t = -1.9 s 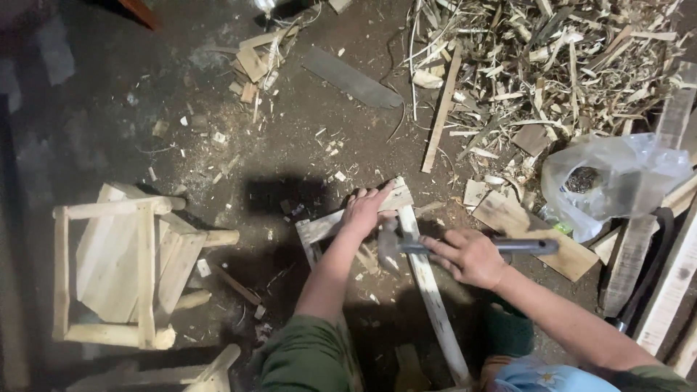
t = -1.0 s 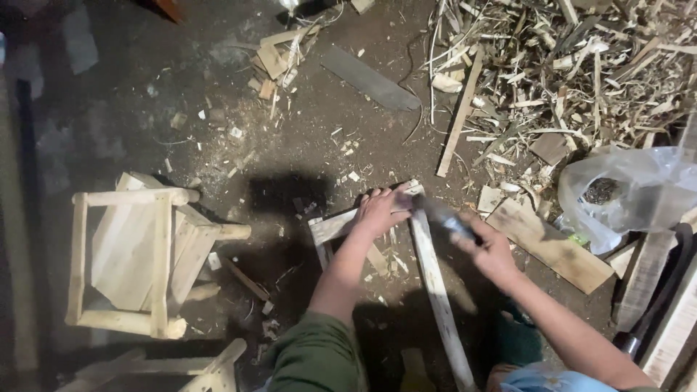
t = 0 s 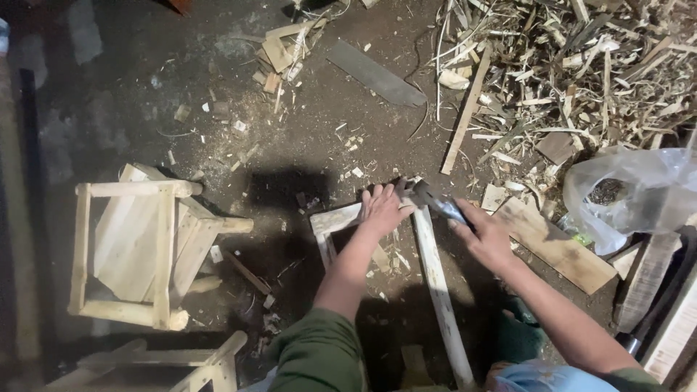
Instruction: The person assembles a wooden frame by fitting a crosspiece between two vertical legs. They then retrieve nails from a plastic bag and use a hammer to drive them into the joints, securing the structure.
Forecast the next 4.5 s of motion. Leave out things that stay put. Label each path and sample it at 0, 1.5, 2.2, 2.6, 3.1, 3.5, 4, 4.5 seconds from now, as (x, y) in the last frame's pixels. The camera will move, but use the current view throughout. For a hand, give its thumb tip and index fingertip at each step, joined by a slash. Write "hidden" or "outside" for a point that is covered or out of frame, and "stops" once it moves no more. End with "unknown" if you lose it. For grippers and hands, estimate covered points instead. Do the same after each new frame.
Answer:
claw hammer with dark handle: (463, 223) (476, 239) (471, 230) (479, 241) (483, 228) (478, 228) (498, 233) (493, 233)
left hand: (415, 208)/(399, 192) (411, 197)/(410, 180) (407, 199)/(401, 184) (402, 199)/(396, 192) (396, 200)/(391, 191) (397, 206)/(397, 188) (400, 211)/(400, 188) (405, 211)/(402, 186)
right hand: (454, 226)/(458, 206) (469, 239)/(470, 223) (458, 234)/(462, 217) (452, 243)/(447, 225) (453, 235)/(439, 218) (453, 236)/(448, 217) (487, 233)/(492, 214) (487, 237)/(491, 217)

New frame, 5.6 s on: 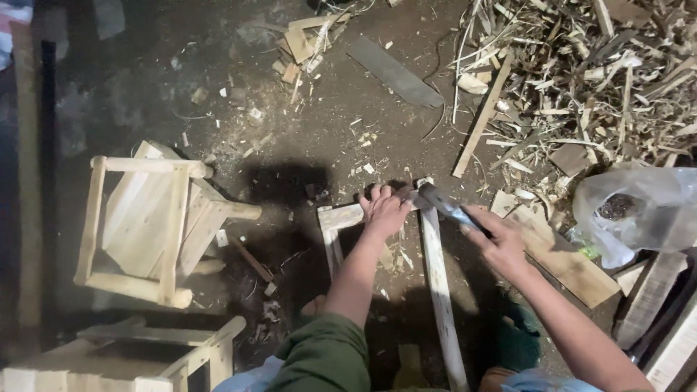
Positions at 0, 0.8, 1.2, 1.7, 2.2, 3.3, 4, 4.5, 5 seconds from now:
claw hammer with dark handle: (479, 229) (484, 227) (488, 228) (488, 227) (496, 217) (501, 256) (502, 253) (506, 260) (501, 260)
short flat wooden crosspiece: (372, 210) (376, 211) (377, 210) (376, 209) (376, 204) (377, 204) (380, 201) (409, 212) (423, 210)
left hand: (409, 200)/(401, 201) (411, 200)/(409, 196) (409, 200)/(408, 193) (407, 202)/(403, 197) (408, 199)/(406, 188) (423, 196)/(423, 186) (423, 188)/(427, 180) (422, 178)/(438, 175) (444, 176)/(449, 176)
right hand: (464, 231)/(465, 212) (471, 231)/(473, 212) (475, 230)/(474, 211) (471, 228)/(469, 210) (483, 222)/(486, 200) (499, 257)/(502, 239) (493, 255)/(499, 238) (495, 257)/(498, 248) (493, 266)/(503, 248)

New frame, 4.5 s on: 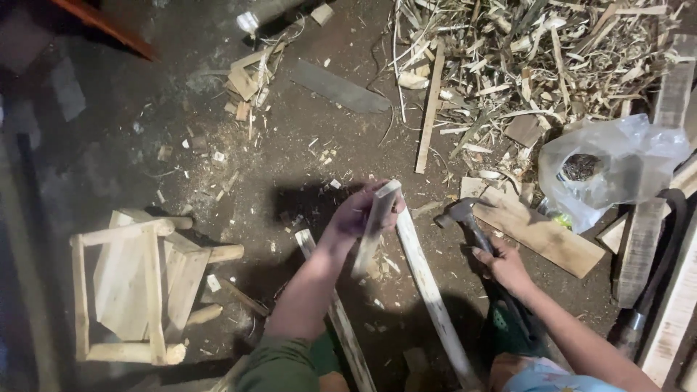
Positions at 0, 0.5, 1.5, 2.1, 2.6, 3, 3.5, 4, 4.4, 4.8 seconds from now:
claw hammer with dark handle: (488, 253) (487, 252) (488, 252) (488, 254) (491, 251) (491, 249) (500, 262) (471, 253) (490, 228) (461, 239)
short flat wooden crosspiece: (375, 229) (390, 223) (364, 226) (359, 229) (359, 218) (357, 216) (353, 206) (348, 176) (359, 173) (359, 166)
left hand: (381, 193)/(395, 188) (402, 186)/(409, 185) (408, 206)/(406, 204) (395, 221)/(387, 203) (387, 225)/(386, 205) (385, 220)/(384, 234) (371, 197)/(365, 207) (364, 178)/(372, 182) (384, 192)/(375, 187) (373, 167)/(361, 173)
right hand: (476, 252)/(478, 242) (480, 260)/(487, 240) (478, 266)/(485, 239) (477, 266)/(485, 243) (479, 264)/(487, 249) (481, 261)/(490, 245) (483, 261)/(480, 250) (462, 246)/(453, 232) (474, 244)/(479, 219) (452, 244)/(454, 222)

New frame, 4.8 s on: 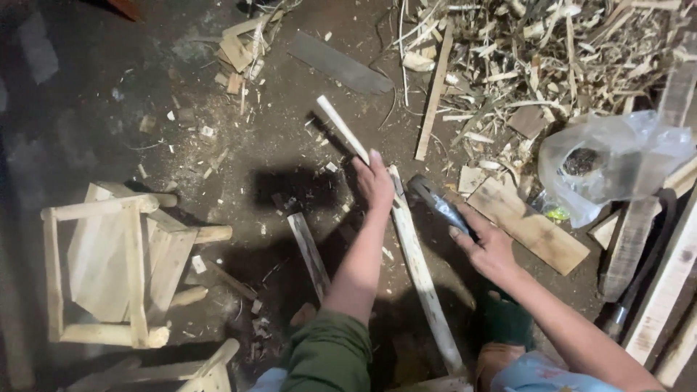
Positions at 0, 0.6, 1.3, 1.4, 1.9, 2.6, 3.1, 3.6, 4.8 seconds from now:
claw hammer with dark handle: (463, 229) (448, 223) (449, 223) (449, 219) (446, 228) (480, 234) (495, 257) (601, 318) outside
short flat wooden crosspiece: (359, 150) (350, 149) (361, 155) (358, 153) (356, 157) (348, 182) (359, 224) (361, 241) (341, 296)
left hand: (374, 152)/(361, 158) (369, 162)/(368, 161) (382, 167)/(366, 164) (381, 168)/(367, 165) (383, 171)/(369, 168) (359, 180)/(360, 181) (364, 219)/(366, 216) (382, 244)/(390, 252) (343, 294)/(347, 288)
right hand: (454, 234)/(457, 211) (441, 230)/(441, 207) (442, 227)/(443, 205) (441, 229)/(443, 206) (442, 232)/(442, 213) (473, 236)/(471, 216) (491, 264)/(492, 245) (587, 321)/(592, 287) outside

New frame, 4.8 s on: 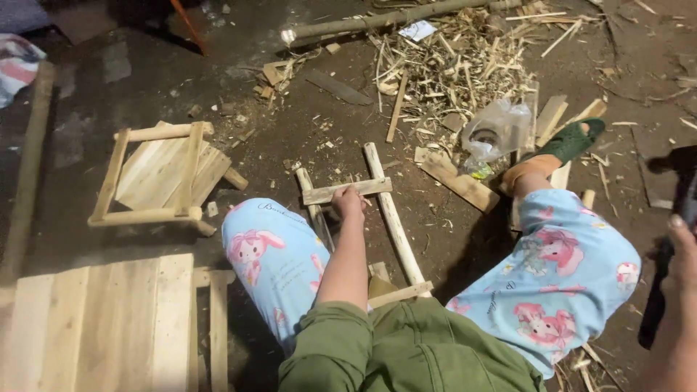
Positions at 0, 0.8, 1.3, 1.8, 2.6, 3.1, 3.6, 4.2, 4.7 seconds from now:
claw hammer with dark handle: (675, 234) (497, 153) (452, 178) (436, 178) (425, 191) (427, 182) (439, 178) (442, 195) (433, 191)
short flat wooden crosspiece: (347, 192) (359, 179) (362, 180) (359, 184) (356, 197) (357, 191) stops
left hand: (350, 187)/(352, 187) (381, 189)/(378, 172) (389, 185)/(387, 168) (390, 185)/(386, 168) (383, 195)/(378, 182) (381, 189)/(381, 181) (382, 188)/(381, 180) (381, 187)/(383, 171) (380, 190)/(386, 176)
right hand: (675, 222)/(683, 216) (494, 154)/(498, 135) (449, 172)/(450, 166) (431, 176)/(433, 168) (421, 193)/(423, 182) (421, 187)/(421, 173) (431, 180)/(433, 170) (438, 193)/(436, 197) (422, 196)/(420, 183)

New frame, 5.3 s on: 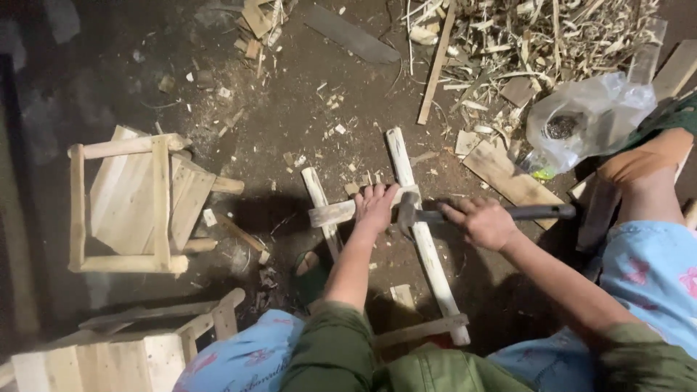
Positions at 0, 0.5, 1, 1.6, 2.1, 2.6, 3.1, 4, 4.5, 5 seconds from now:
claw hammer with dark handle: (479, 215) (469, 230) (455, 227) (454, 230) (453, 225) (454, 222) (462, 221) (477, 218) (485, 240) (508, 281)
short flat wooden crosspiece: (364, 207) (364, 202) (361, 205) (361, 204) (363, 202) (362, 207) (362, 204) (361, 202) (392, 200) (397, 249)
left hand: (386, 206)/(395, 189) (382, 203)/(393, 189) (390, 210)/(392, 188) (390, 204)/(394, 187) (399, 206)/(397, 186) (394, 207)/(393, 191) (393, 203)/(395, 187) (395, 203)/(393, 179) (411, 207)/(413, 173) (404, 226)/(419, 213)
right hand: (460, 232)/(442, 208) (455, 246)/(437, 226) (441, 234)/(439, 211) (442, 232)/(442, 209) (446, 231)/(447, 209) (447, 226)/(449, 203) (446, 225)/(448, 204) (467, 214)/(467, 211) (474, 238)/(487, 235) (442, 235)/(448, 210)

